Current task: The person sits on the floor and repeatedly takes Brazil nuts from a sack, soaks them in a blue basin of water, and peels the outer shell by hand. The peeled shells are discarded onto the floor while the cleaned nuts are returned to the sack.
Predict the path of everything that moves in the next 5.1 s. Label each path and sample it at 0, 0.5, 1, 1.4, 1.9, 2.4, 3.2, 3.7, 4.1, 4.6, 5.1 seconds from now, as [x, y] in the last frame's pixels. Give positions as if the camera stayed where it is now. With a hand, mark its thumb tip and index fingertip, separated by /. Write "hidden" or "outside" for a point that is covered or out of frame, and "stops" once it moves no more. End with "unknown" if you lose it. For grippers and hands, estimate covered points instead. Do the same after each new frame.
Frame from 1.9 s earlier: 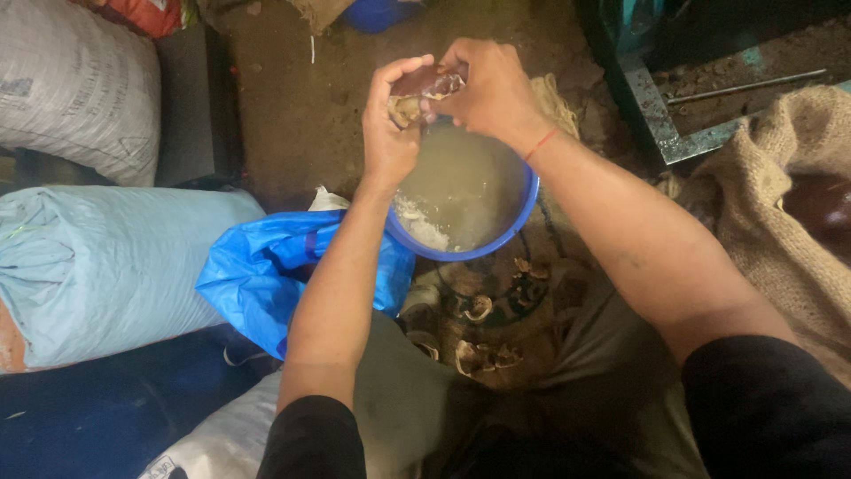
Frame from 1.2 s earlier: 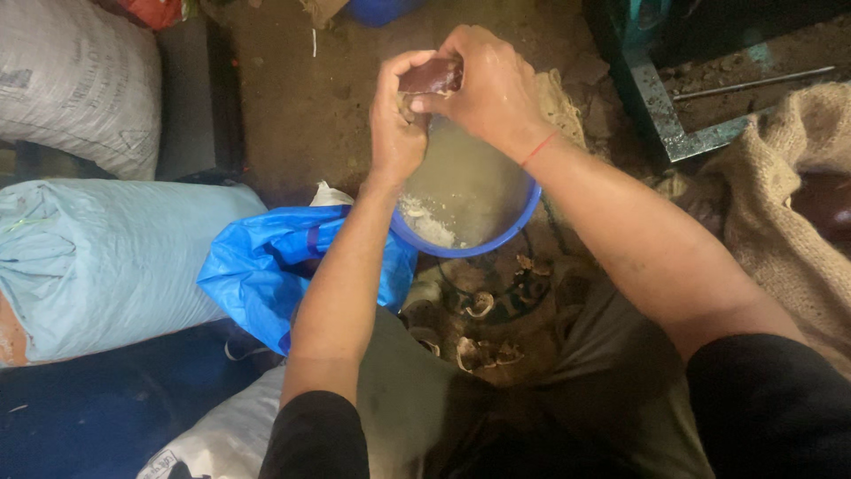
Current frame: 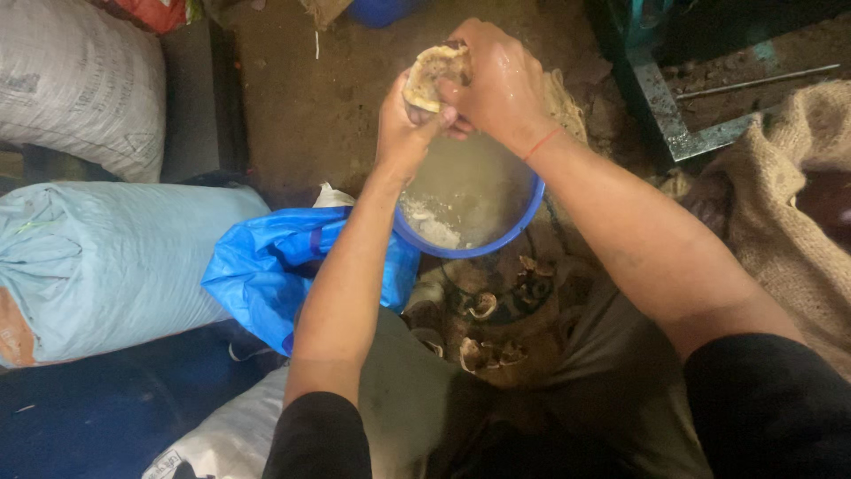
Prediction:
brown nut shell with ragged pale lining: [436, 77] [447, 74] [476, 177] [484, 170] [492, 162] [486, 106] outside hidden hidden hidden hidden
brown cup-shaped nut shell with pale rim: hidden hidden hidden hidden hidden hidden hidden [482, 161] [452, 102] [455, 108] [458, 106]
left hand: [453, 108]/[438, 70] [458, 107]/[447, 73] [464, 166]/[464, 157] [474, 167]/[474, 176] [482, 143]/[496, 151] [494, 123]/[504, 130] [488, 222]/[484, 202] [472, 138]/[491, 149] [445, 101]/[446, 85] [451, 106]/[450, 98] [443, 118]/[439, 77]
right hand: [446, 83]/[462, 44] [446, 73]/[470, 61] [477, 172]/[483, 157] [486, 177]/[491, 172] [467, 145]/[468, 128] [474, 133]/[482, 107] [835, 248]/outside [486, 121]/[502, 89] [463, 133]/[455, 84] [456, 149]/[443, 81] [450, 154]/[454, 76]

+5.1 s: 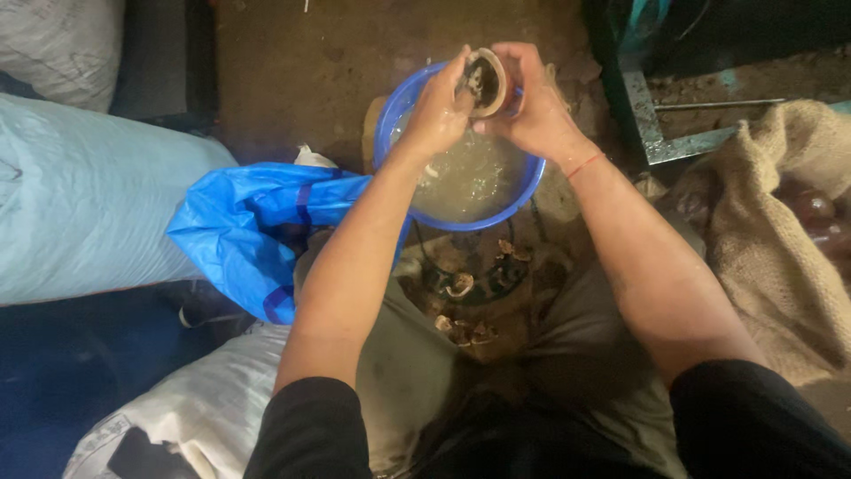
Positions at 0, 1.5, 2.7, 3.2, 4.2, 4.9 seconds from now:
brown cup-shaped nut shell with pale rim: [487, 82] [478, 85] [457, 73] [450, 78] [482, 76] [467, 82]
left hand: [464, 93]/[469, 47] [332, 33]/outside [404, 46]/[440, 58] [436, 43]/[446, 66] [461, 25]/[494, 62] [451, 44]/[475, 61]
right hand: [471, 133]/[492, 47] [477, 127]/[476, 62] [451, 112]/[475, 32] [457, 95]/[451, 83] [471, 82]/[474, 76] [459, 89]/[484, 93]

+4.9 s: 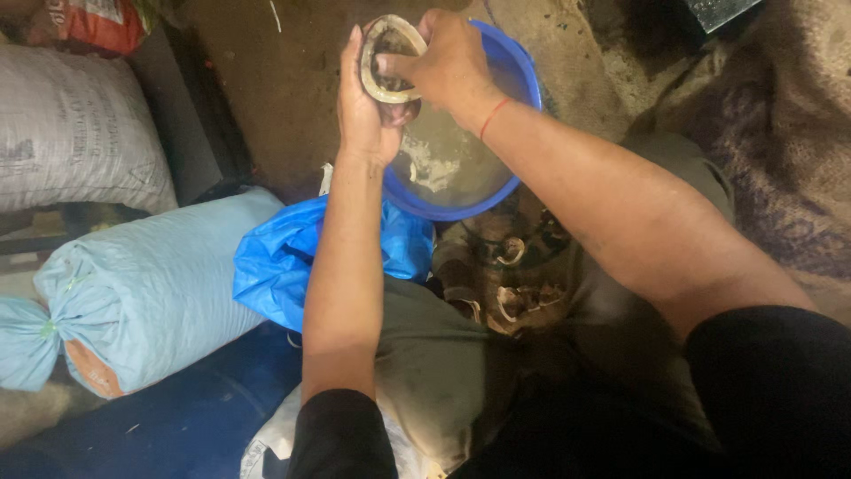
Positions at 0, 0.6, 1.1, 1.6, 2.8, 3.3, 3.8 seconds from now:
brown cup-shaped nut shell with pale rim: [392, 59] [394, 60] [392, 74] [398, 61] outside outside outside
left hand: [350, 34]/[389, 31] [345, 32]/[393, 30] [357, 31]/[394, 36] [361, 20]/[400, 24] outside outside outside
right hand: [388, 71]/[422, 55] [404, 63]/[421, 33] [397, 71]/[408, 13] [388, 66]/[416, 6] unknown

